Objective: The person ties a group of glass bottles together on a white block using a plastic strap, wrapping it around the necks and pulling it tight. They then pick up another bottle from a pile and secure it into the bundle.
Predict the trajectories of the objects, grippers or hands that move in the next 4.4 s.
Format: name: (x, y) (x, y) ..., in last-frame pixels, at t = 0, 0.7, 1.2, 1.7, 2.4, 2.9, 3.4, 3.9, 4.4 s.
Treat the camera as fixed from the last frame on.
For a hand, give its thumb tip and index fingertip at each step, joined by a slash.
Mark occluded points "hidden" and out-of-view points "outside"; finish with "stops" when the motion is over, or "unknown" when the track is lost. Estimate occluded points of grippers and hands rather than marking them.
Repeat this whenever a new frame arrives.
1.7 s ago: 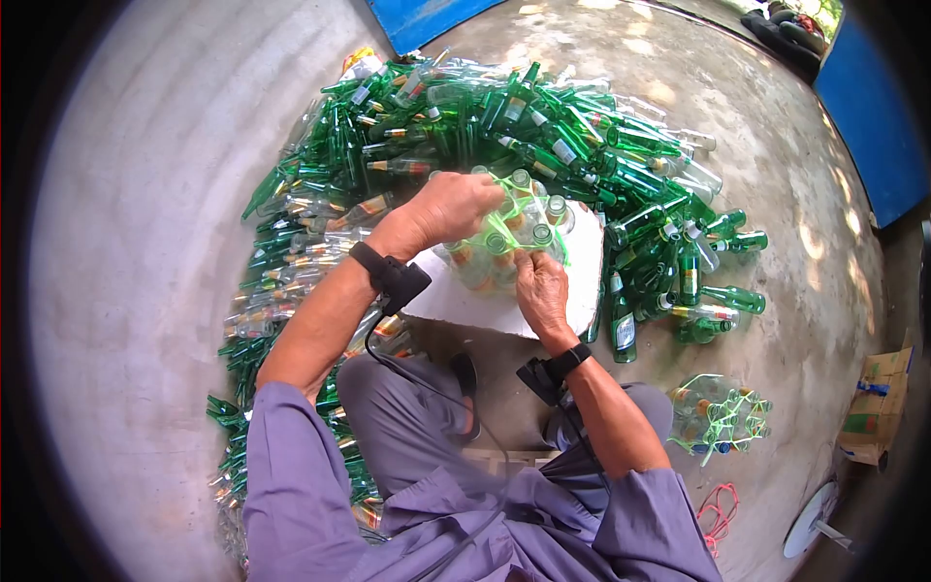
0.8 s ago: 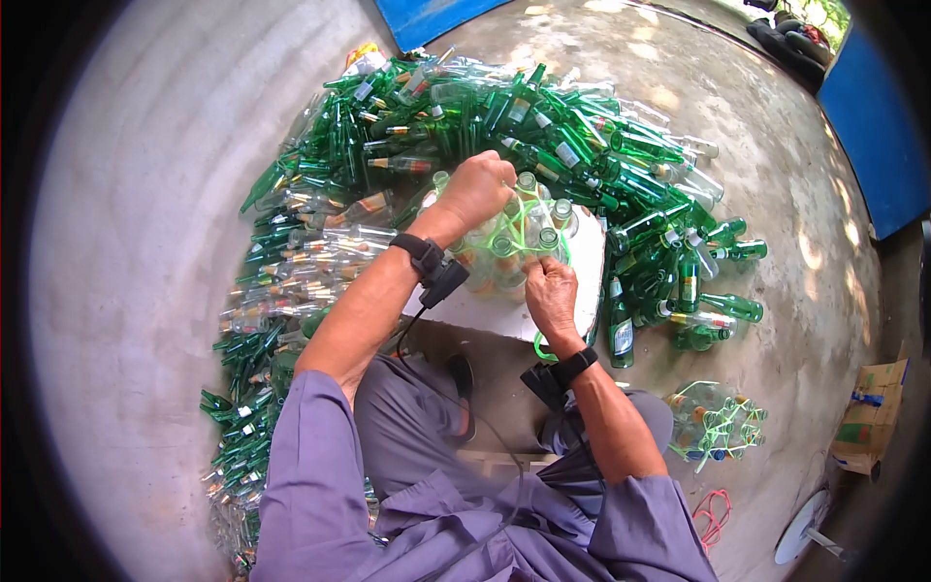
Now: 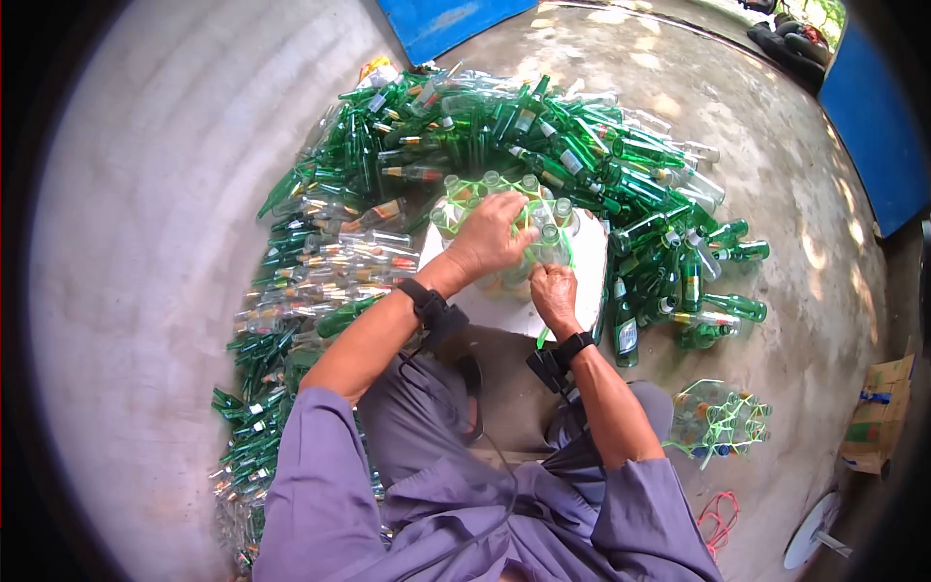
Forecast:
light green plastic strap: (541, 262) (550, 276) (558, 239) (559, 221) (566, 235) (560, 233) stops
left hand: (525, 231)/(526, 205) (518, 253)/(524, 202) (519, 250)/(522, 199) (513, 245)/(521, 200) (513, 246)/(524, 199) (519, 237)/(530, 213) (531, 223)/(543, 221) stops
right hand: (537, 266)/(535, 277) (552, 269)/(550, 284) (561, 244)/(572, 252) (562, 222)/(579, 231) (566, 228)/(569, 246) (559, 228)/(562, 246) (557, 228)/(572, 250) (556, 230)/(566, 249) (559, 228)/(562, 244)

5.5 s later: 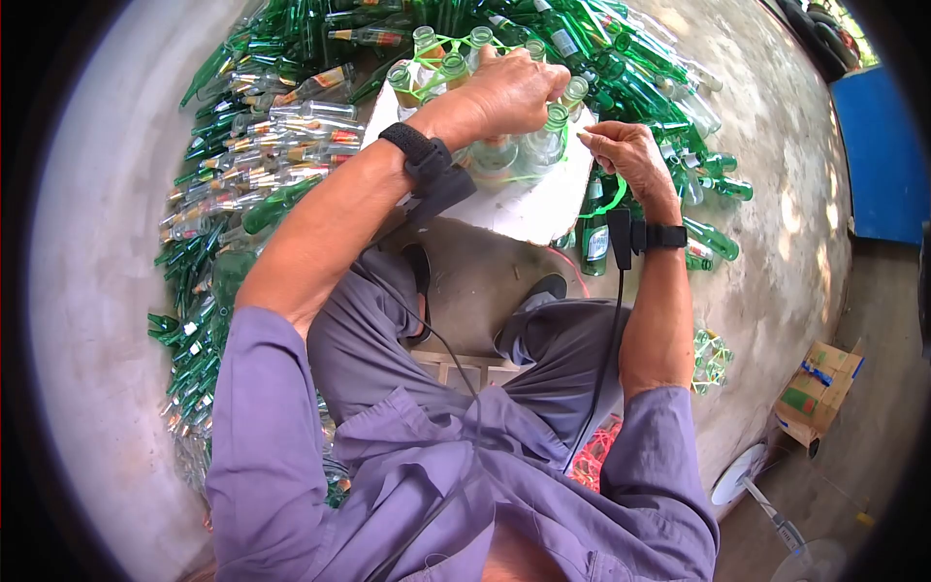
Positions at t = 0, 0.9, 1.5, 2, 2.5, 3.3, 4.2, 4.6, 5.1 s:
light green plastic strap: (575, 131) (578, 130) (571, 111) (567, 110) (562, 110) (576, 122) (587, 132) (591, 138) (596, 132)
left hand: (530, 97)/(546, 97) (539, 93)/(546, 96) (516, 86)/(520, 81) (500, 57)/(504, 59) (497, 57)/(501, 59) (566, 135)/(568, 99) (569, 130)/(575, 109) (579, 137)/(587, 118) (582, 144)/(590, 139)
right hand: (582, 137)/(582, 141) (584, 130)/(584, 146) (576, 115)/(575, 128) (576, 114)/(567, 119) (575, 113)/(565, 119) (582, 120)/(586, 141) (599, 131)/(595, 146) (597, 135)/(592, 150) (592, 127)/(593, 112)

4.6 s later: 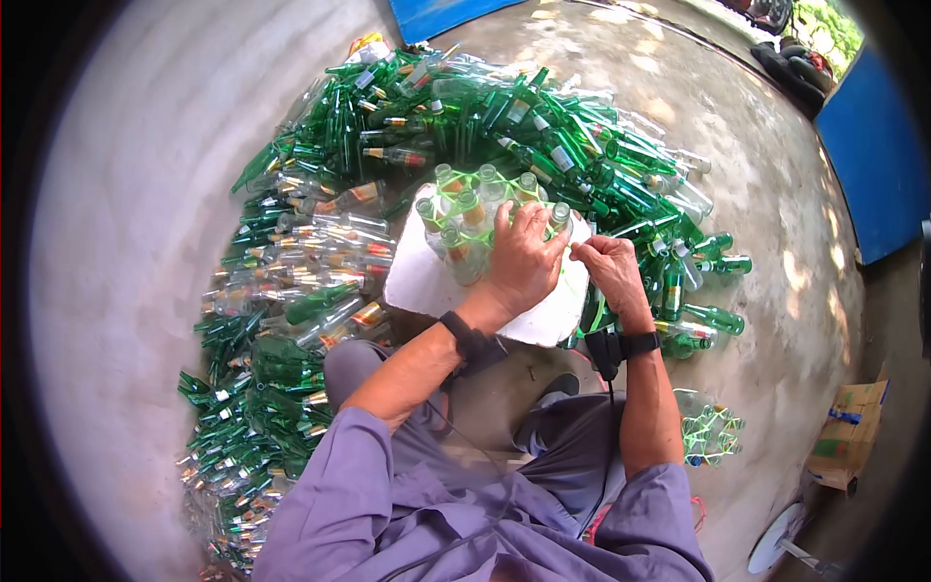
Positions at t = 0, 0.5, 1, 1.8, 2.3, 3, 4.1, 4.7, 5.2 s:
bundle of clear glass bottles: (492, 227) (487, 224) (487, 224) (482, 233) (487, 239) (490, 238) (481, 236) stops
light green plastic strap: (570, 250) (578, 244) (571, 251) (526, 313) (561, 322) (574, 318) (517, 332) (489, 301) (482, 298)
left hand: (559, 251)/(564, 235) (563, 256)/(568, 251) (562, 258)/(564, 254) (502, 315)/(509, 310) (547, 316)/(540, 319) (563, 319)/(564, 306) (500, 335)/(492, 339) (493, 342)/(496, 337) (469, 281)/(470, 259)
right hand: (576, 247)/(574, 260) (577, 239)/(579, 225) (553, 237)/(551, 204) (522, 277)/(550, 281) (534, 295)/(548, 282) (533, 298)/(547, 279) (497, 309)/(522, 295) (496, 292)/(488, 296) (492, 292)/(484, 299)

